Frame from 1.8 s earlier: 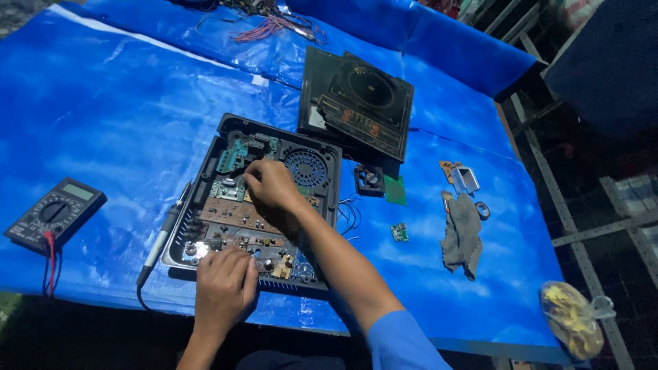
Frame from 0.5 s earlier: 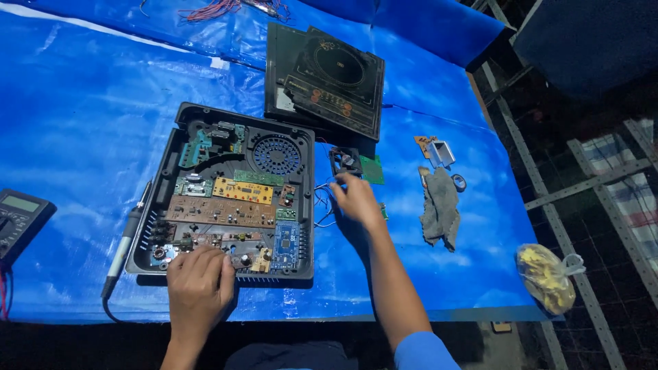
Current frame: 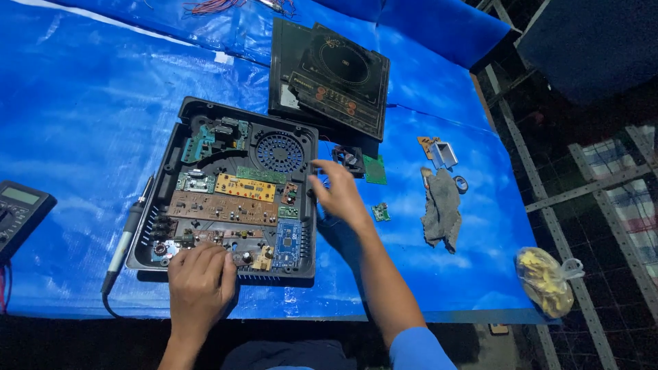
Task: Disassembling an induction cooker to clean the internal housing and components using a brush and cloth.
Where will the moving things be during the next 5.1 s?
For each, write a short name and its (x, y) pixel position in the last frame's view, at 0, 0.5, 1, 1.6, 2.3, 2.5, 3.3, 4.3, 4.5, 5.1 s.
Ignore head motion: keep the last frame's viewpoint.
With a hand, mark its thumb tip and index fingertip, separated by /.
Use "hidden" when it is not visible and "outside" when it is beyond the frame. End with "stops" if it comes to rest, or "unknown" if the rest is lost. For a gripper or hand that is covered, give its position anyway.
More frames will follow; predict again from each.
long brown circuit board: (223, 210) (223, 210) (223, 210) (223, 210) (223, 210) (223, 210) (223, 210) (212, 209) (196, 199) (178, 177)
yellow circuit board: (246, 187) (246, 187) (237, 189) (279, 179) (272, 184) (275, 183) (267, 204) hidden hidden hidden
narrow green circuit board: (262, 176) (249, 179) (237, 183) (283, 185) (270, 197) (271, 194) (268, 201) (230, 205) (215, 193) (200, 174)
right hand: (312, 179)/(313, 162) (269, 177)/(266, 170) (252, 191)/(250, 174) (300, 190)/(295, 175) (294, 208)/(292, 189) (292, 205)/(294, 189) (281, 212)/(276, 192) (244, 225)/(242, 201) (227, 205)/(223, 178) (212, 194)/(211, 170)

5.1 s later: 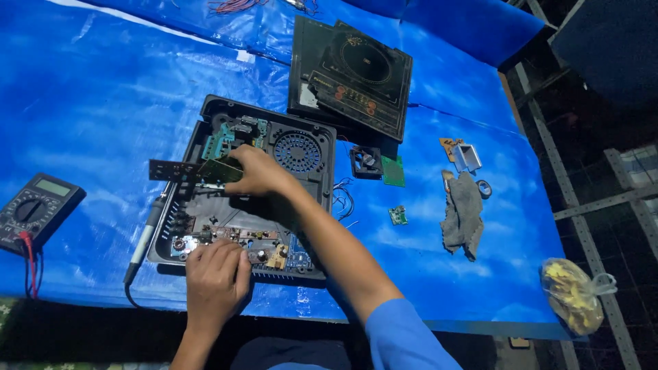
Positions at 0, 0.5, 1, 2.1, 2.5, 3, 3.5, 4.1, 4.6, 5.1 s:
long brown circuit board: (198, 174) (192, 171) (384, 143) (426, 175) (405, 178) stops
narrow green circuit board: (220, 171) (215, 174) (401, 162) (435, 183) (418, 175) (422, 189) stops
small green board with silver component: (209, 188) (297, 183) (372, 178) (407, 193) (394, 184) stops
blue circuit board: (299, 255) (299, 255) (299, 255) (299, 255) (299, 255) (299, 255) (299, 255) (306, 249) (311, 249) (261, 250)
left hand: (243, 255)/(244, 253) (243, 256)/(245, 255) (247, 259)/(247, 258) (248, 260)/(248, 260) (246, 261)/(247, 262) (247, 259)/(248, 260) (237, 266)/(242, 274) (225, 264)/(234, 273) stops
right hand: (230, 190)/(230, 167) (230, 192)/(231, 172) (377, 181)/(386, 168) (412, 192)/(419, 189) (411, 181)/(429, 169) (327, 231)/(321, 195) (312, 233)/(305, 208) (308, 247)/(291, 209) (316, 255)/(318, 238) (270, 251)/(284, 242)

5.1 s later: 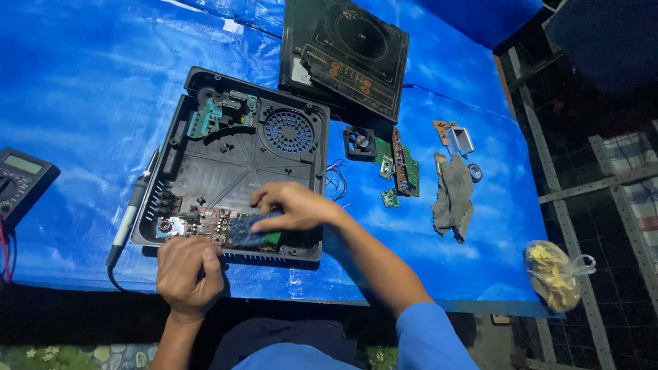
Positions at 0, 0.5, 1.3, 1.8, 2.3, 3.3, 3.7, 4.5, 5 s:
blue circuit board: (248, 230) (243, 233) (213, 216) (211, 220) (180, 211) (196, 190) (371, 142) (380, 162) (386, 173)
brown circuit board with capacitors: (213, 225) (212, 223) (190, 214) (193, 213) (174, 207) (193, 185) (368, 136) (384, 146) (392, 152)
right hand: (257, 231)/(272, 223) (244, 245)/(246, 225) (222, 235)/(209, 195) (220, 238)/(222, 221) (198, 225)/(176, 202) (204, 207)/(177, 180) (359, 158)/(366, 128) (352, 165)/(361, 137) (277, 245)/(265, 236)

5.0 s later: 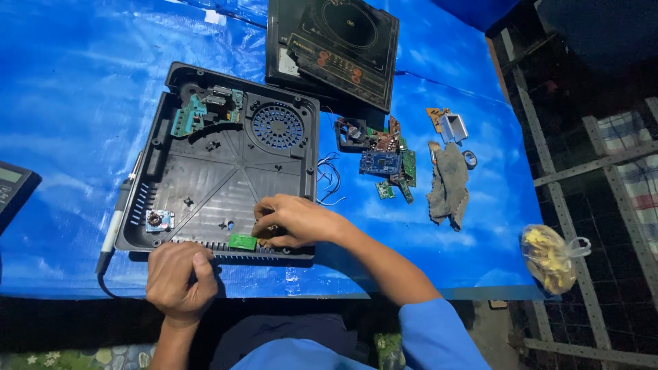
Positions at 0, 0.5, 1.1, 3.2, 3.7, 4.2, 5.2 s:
small green and tan circuit boards: (251, 242) (220, 237) (166, 215) (261, 185) (379, 146) (358, 161) (358, 161)
small circuit board with copper coil: (158, 221) (158, 221) (155, 216) (257, 186) (374, 146) (348, 156) (348, 156)
right hand: (271, 243)/(258, 234) (241, 242)/(216, 213) (174, 225)/(172, 214) (262, 196)/(263, 182) (380, 157)/(391, 143) (378, 153)/(388, 136) (322, 210)/(327, 186)

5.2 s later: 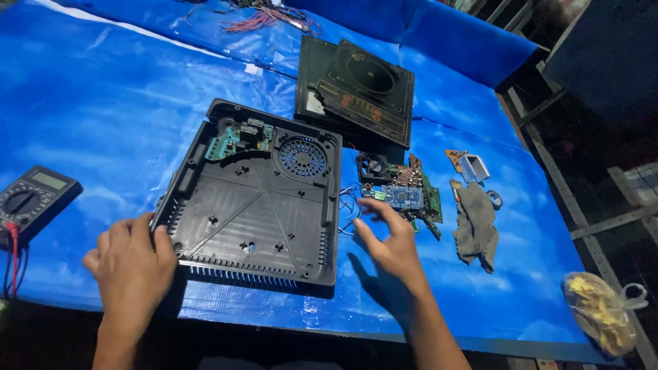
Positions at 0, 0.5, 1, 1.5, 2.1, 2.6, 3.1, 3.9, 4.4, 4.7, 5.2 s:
teal circuit board assembly: (237, 140) (234, 139) (237, 136) (233, 140) (343, 136) (397, 168) (391, 169) stops
soldering iron: (157, 209) (157, 209) (157, 209) hidden hidden hidden (133, 222) (121, 217) (56, 198) (52, 203) (46, 212)
left hand: (161, 232)/(149, 218) (167, 227)/(153, 207) (179, 224)/(159, 200) (195, 189)/(179, 159) (196, 187)/(177, 159) (196, 185)/(173, 158) (146, 220)/(140, 201) (121, 234)/(100, 236) (55, 229)/(59, 243) (111, 217)/(115, 240) (150, 218)/(143, 226)
right hand: (356, 224)/(360, 201) (238, 139)/(254, 115) (239, 132)/(254, 114) (236, 140)/(244, 116) (345, 140)/(361, 123) (403, 165)/(425, 152) (361, 168)/(373, 143) (332, 188)/(335, 163) (382, 208)/(385, 189) (466, 228)/(485, 216) (469, 233)/(502, 221)

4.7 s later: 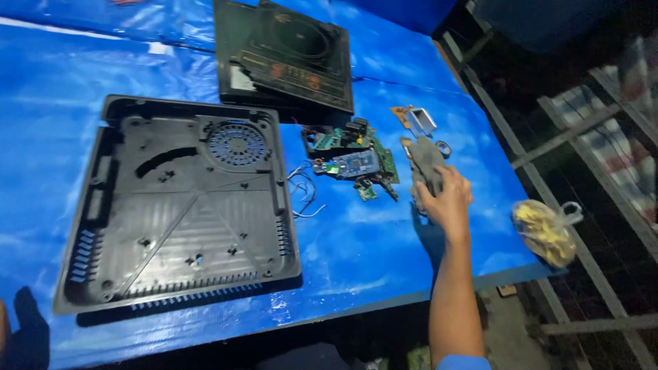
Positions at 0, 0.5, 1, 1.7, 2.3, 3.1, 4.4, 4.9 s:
gray cloth: (428, 172) (429, 171) (415, 139) (146, 110) (125, 134) (127, 164) (159, 120) (160, 115)
left hand: (12, 244)/(27, 270) (64, 237)/(58, 247) (83, 235)/(78, 245) (79, 227)/(79, 226) (73, 225)/(75, 226) (81, 226)/(78, 222) stops
right hand: (416, 186)/(433, 171) (422, 189)/(450, 172) (409, 146)/(421, 144) (129, 150)/(127, 141) (134, 154)/(125, 146) (145, 178)/(136, 174) (182, 127)/(177, 117) (181, 122)/(175, 111)

